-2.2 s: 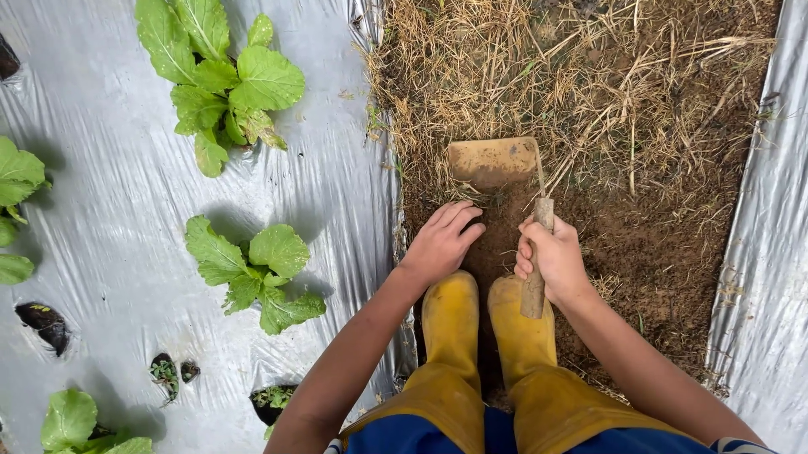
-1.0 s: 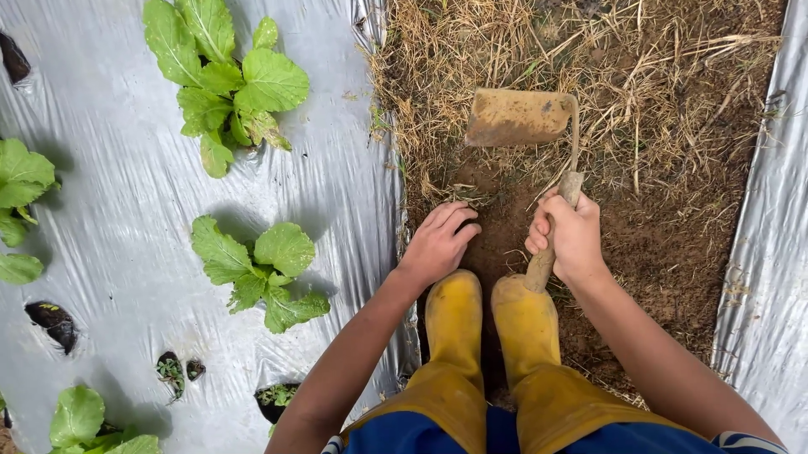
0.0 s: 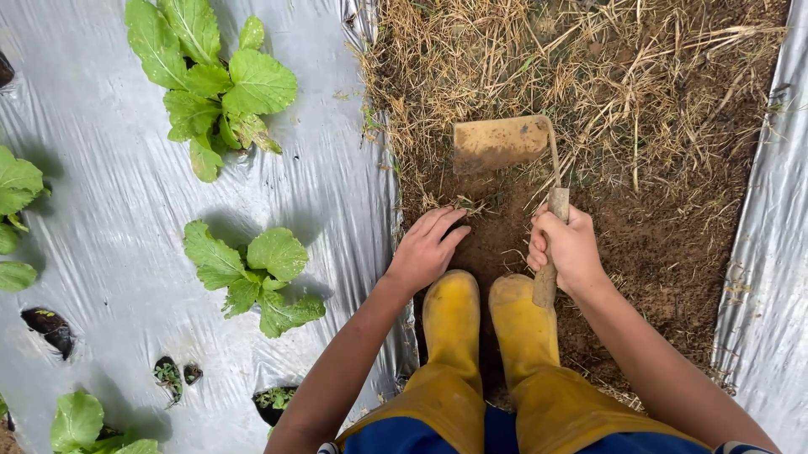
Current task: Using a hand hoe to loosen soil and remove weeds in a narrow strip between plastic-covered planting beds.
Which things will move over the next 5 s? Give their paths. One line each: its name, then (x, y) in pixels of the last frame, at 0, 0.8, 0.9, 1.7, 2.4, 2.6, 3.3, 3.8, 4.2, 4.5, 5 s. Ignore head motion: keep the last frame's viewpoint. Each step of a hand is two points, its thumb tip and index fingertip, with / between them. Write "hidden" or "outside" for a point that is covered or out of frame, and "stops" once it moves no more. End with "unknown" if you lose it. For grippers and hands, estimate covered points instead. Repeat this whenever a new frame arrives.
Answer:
hand hoe with wooden handle: (555, 168) (535, 200) (554, 182) (510, 200) (528, 159) (493, 194) (528, 184) (515, 209) (497, 204) (546, 166) (537, 167)
clump of dry weeds: (465, 207) (470, 217) (468, 218) (452, 222) (457, 227) (458, 230) (458, 229) (463, 221) (466, 225) (478, 232) (483, 239)
left hand: (456, 233)/(467, 228) (459, 226)/(467, 226) (459, 228)/(467, 228) (459, 242)/(469, 235) (465, 248)/(473, 242) (464, 249)/(472, 243) (462, 249)/(471, 242) (457, 247)/(469, 238) (472, 252)/(484, 247) (486, 261)/(494, 258) (489, 270)/(497, 269)
right hand: (536, 222)/(535, 222) (519, 249)/(519, 252) (530, 232)/(531, 234) (502, 250)/(500, 257) (509, 220)/(510, 219) (491, 246)/(494, 257) (519, 235)/(522, 246) (514, 256)/(516, 266) (502, 255)/(506, 265) (527, 222)/(529, 223) (528, 226)/(527, 224)

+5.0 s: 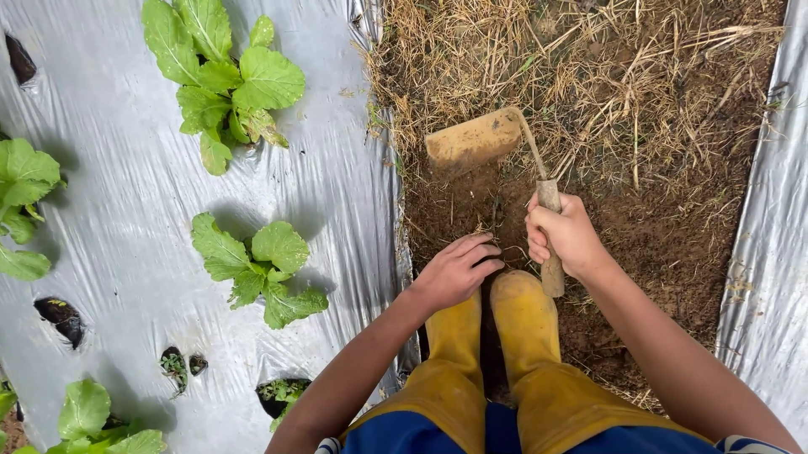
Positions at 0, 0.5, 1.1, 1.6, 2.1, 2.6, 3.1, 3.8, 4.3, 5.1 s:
hand hoe with wooden handle: (538, 161) (532, 195) (577, 170) (532, 212) (576, 191) (564, 170) (559, 174) (553, 173) (584, 157) (590, 233)
clump of dry weeds: (485, 233) (488, 231) (493, 236) (502, 248) (519, 244) (513, 242) (510, 244) (509, 243) (513, 242) (550, 232)
left hand: (490, 265)/(499, 263) (492, 258)/(503, 257) (496, 262)/(504, 260) (508, 273)/(513, 272) (509, 267)/(521, 267) (512, 268)/(519, 268) (503, 263)/(514, 261) (506, 265)/(513, 264) (507, 263)/(516, 260) (535, 252)/(535, 253)
right hand: (529, 219)/(528, 218) (544, 247)/(542, 251) (556, 224)/(560, 229) (547, 258)/(550, 265) (571, 245)/(566, 242) (547, 225)/(547, 224) (543, 229)/(543, 229) (540, 226)/(539, 234) (559, 213)/(560, 216) (580, 285)/(576, 285)

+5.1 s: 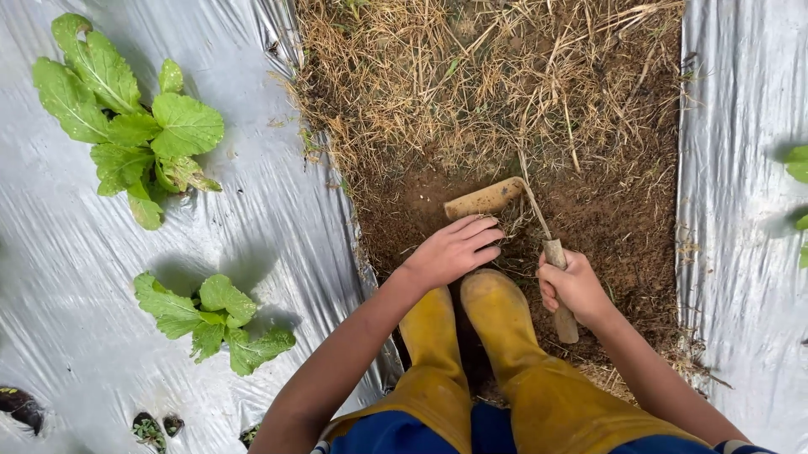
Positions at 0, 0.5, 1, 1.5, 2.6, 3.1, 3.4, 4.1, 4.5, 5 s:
hand hoe with wooden handle: (542, 222) (570, 214) (566, 219) (570, 227) (685, 344) (709, 288) (677, 263) (662, 202) (598, 235) (607, 244)
clump of dry weeds: (502, 228) (527, 235) (519, 235) (536, 238) (627, 315) (612, 310) (590, 301) (615, 301) (630, 300) (630, 300)
left hand: (491, 250)/(491, 251) (507, 257)/(523, 257) (494, 241)/(510, 241) (507, 242)/(528, 244) (606, 313)/(645, 323) (592, 320)/(617, 325) (584, 316)/(599, 307) (526, 256)/(535, 246) (527, 246)/(538, 243) (531, 245)/(539, 244)
right hand: (541, 274)/(537, 275) (557, 267)/(554, 262) (563, 269)/(559, 266) (573, 277)/(569, 275) (646, 377)/(648, 378) (653, 313)/(657, 316) (629, 291)/(631, 298) (615, 243)/(618, 249) (572, 279)/(572, 283) (575, 285)/(578, 289)

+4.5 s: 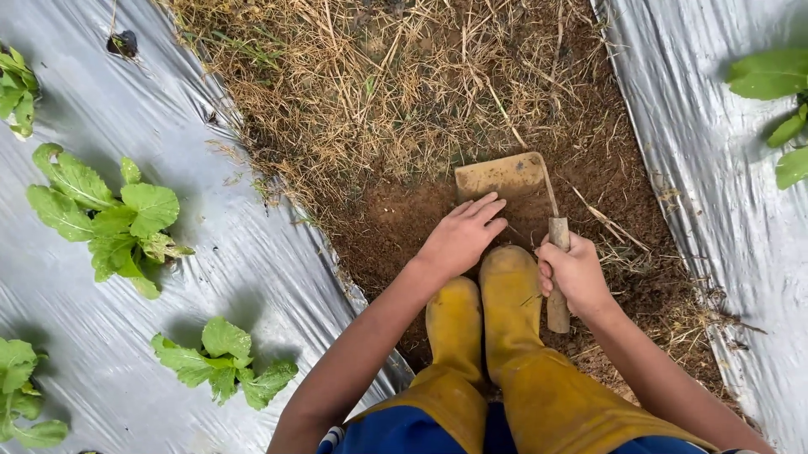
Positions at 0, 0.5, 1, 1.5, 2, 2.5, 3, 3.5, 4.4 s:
hand hoe with wooden handle: (553, 202) (565, 208) (546, 214) (581, 181) (621, 142) (622, 158) (648, 126) (641, 134) (648, 150)
left hand: (491, 229)/(501, 223) (492, 227)/(499, 224) (486, 232)/(500, 225) (489, 229)/(501, 224) (547, 199)/(558, 189) (545, 165)/(572, 166) (533, 195)/(544, 183) (528, 191)/(542, 178) (533, 184)/(554, 171)
right hand: (539, 252)/(539, 256) (544, 257)/(547, 261) (535, 263)/(538, 270) (554, 231)/(557, 237) (599, 202)/(600, 213) (593, 211)/(609, 225) (598, 175)/(604, 184) (594, 183)/(598, 187) (594, 194)/(596, 196)

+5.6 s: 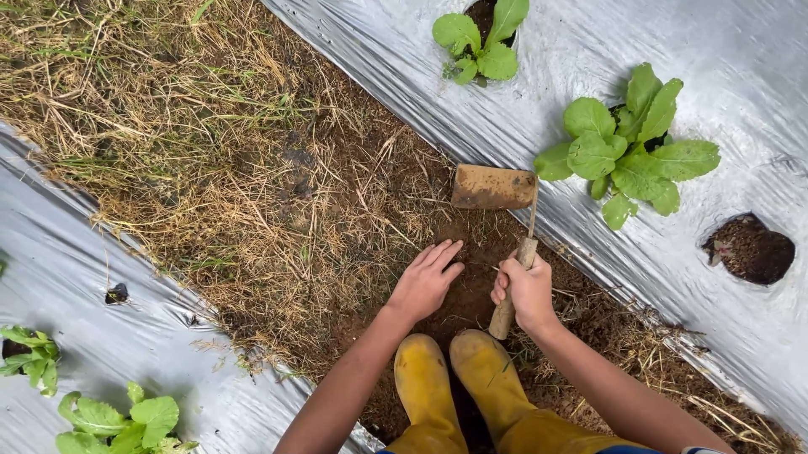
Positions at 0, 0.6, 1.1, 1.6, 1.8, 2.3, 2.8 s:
hand hoe with wooden handle: (532, 222) (513, 237) (540, 248) (565, 246) (542, 258) (500, 242) (500, 230)
left hand: (449, 280)/(460, 268) (454, 277)/(463, 266) (457, 274)/(469, 264) (463, 273)/(471, 266) (459, 277)/(468, 270) (435, 296)/(444, 290) (431, 292)/(440, 285)
right hand: (501, 264)/(503, 269) (488, 278)/(492, 284) (514, 290)/(518, 295) (533, 290)/(537, 296) (518, 297)/(521, 301) (487, 286)/(491, 286) (494, 279)/(494, 278)

